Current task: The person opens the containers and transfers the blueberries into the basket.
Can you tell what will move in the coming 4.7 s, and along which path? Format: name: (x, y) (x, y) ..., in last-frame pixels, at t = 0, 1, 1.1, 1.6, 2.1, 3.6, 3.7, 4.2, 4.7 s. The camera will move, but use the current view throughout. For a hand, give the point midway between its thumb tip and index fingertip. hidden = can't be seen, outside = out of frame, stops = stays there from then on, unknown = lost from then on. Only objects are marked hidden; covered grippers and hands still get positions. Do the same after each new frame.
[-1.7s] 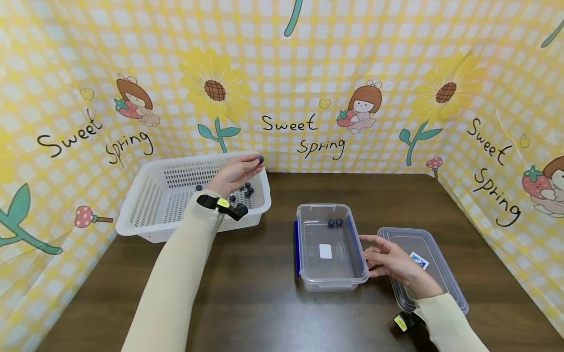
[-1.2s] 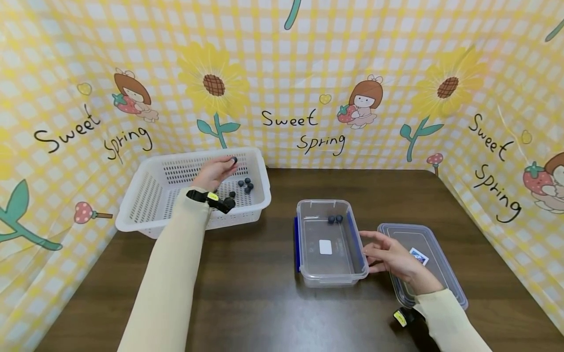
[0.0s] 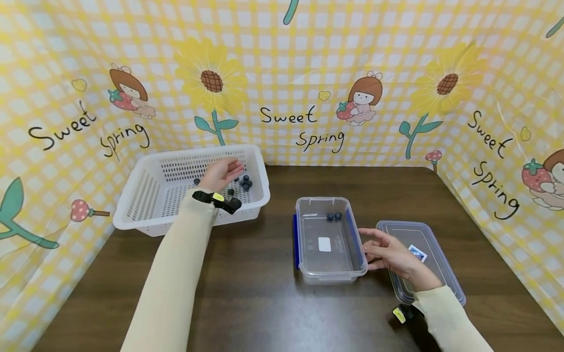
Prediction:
blueberry: (330, 216) (330, 216) (330, 216) (330, 216) (334, 219) (340, 204) (336, 197) (300, 173) (256, 157)
left hand: (228, 159) (307, 187) (312, 192) (321, 205) (325, 215) (329, 202) (325, 196) (289, 172) (247, 156)

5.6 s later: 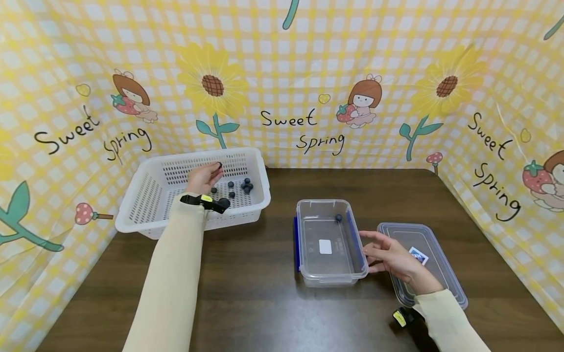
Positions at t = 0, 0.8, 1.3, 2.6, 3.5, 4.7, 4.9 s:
blueberry: (219, 165) hidden hidden (224, 181) stops
blueberry: (338, 217) (338, 217) (338, 217) (338, 217) (340, 219) (310, 174) (290, 163)
left hand: (210, 164) (215, 162) (253, 162) (324, 204) (336, 218) (302, 173) (282, 162)

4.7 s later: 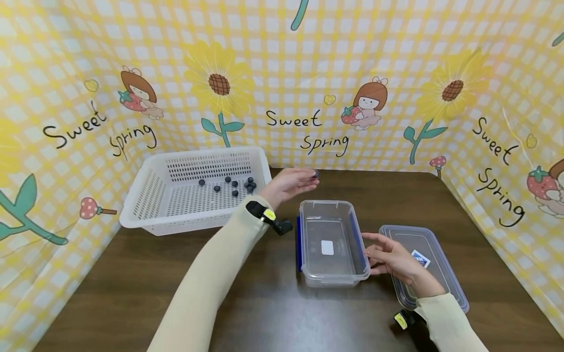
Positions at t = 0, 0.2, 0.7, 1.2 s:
blueberry: (315, 174) (295, 163) (247, 158) (219, 169)
left hand: (306, 174) (286, 162) (239, 156) (212, 166)

